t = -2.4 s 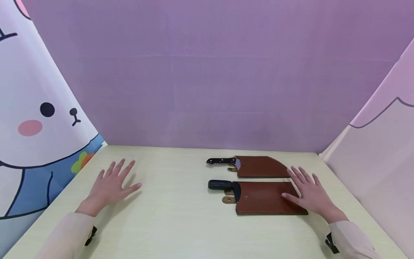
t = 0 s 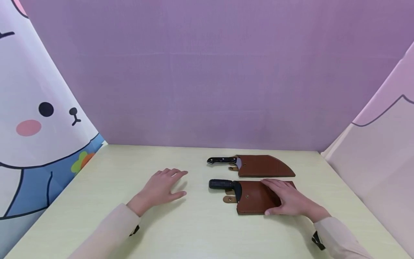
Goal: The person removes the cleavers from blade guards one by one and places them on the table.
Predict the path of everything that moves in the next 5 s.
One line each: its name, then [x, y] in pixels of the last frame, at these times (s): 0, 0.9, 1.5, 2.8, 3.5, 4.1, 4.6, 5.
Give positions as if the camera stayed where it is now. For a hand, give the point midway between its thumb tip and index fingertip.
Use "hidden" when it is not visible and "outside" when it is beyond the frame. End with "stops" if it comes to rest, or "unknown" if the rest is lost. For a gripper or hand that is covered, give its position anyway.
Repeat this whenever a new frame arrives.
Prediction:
left hand: [185, 183] [208, 185] [217, 183] [228, 185] stops

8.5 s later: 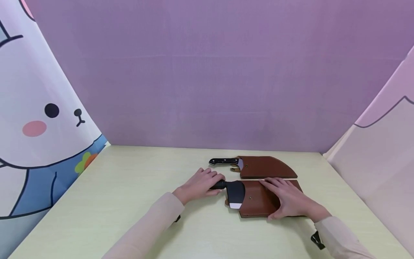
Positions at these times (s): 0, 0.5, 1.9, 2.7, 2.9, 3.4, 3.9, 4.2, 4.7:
rectangular brown leather blade guard: [271, 199] [273, 198] [276, 197] [278, 198] [278, 198] [280, 198] [282, 197] stops
left hand: [222, 186] [220, 185] [214, 185] [210, 186] [209, 185] [208, 185] [206, 186] [204, 185] [202, 185]

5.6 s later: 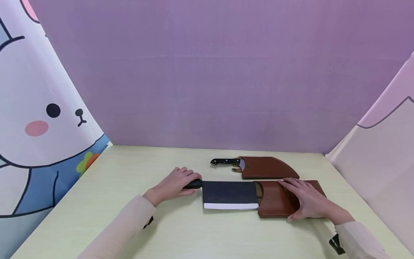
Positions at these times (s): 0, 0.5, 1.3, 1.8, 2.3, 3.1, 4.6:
black rectangular cleaver: [223, 194] [219, 194] [207, 194] [200, 195] [193, 196] [189, 199] [188, 200]
rectangular brown leather blade guard: [289, 199] [290, 199] [287, 200] [284, 200] [282, 201] stops
left hand: [197, 186] [192, 186] [180, 187] [173, 188] [167, 189] [163, 191] [164, 194]
right hand: [281, 201] [282, 200] [279, 201] [277, 201] [274, 201] stops

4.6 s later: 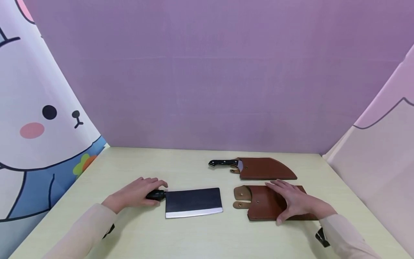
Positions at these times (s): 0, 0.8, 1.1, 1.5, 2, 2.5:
left hand: [162, 196] [178, 188] [188, 184] [199, 177] [208, 169] [211, 165]
right hand: [271, 203] [266, 189] [264, 183] [261, 176] [259, 171] [259, 170]

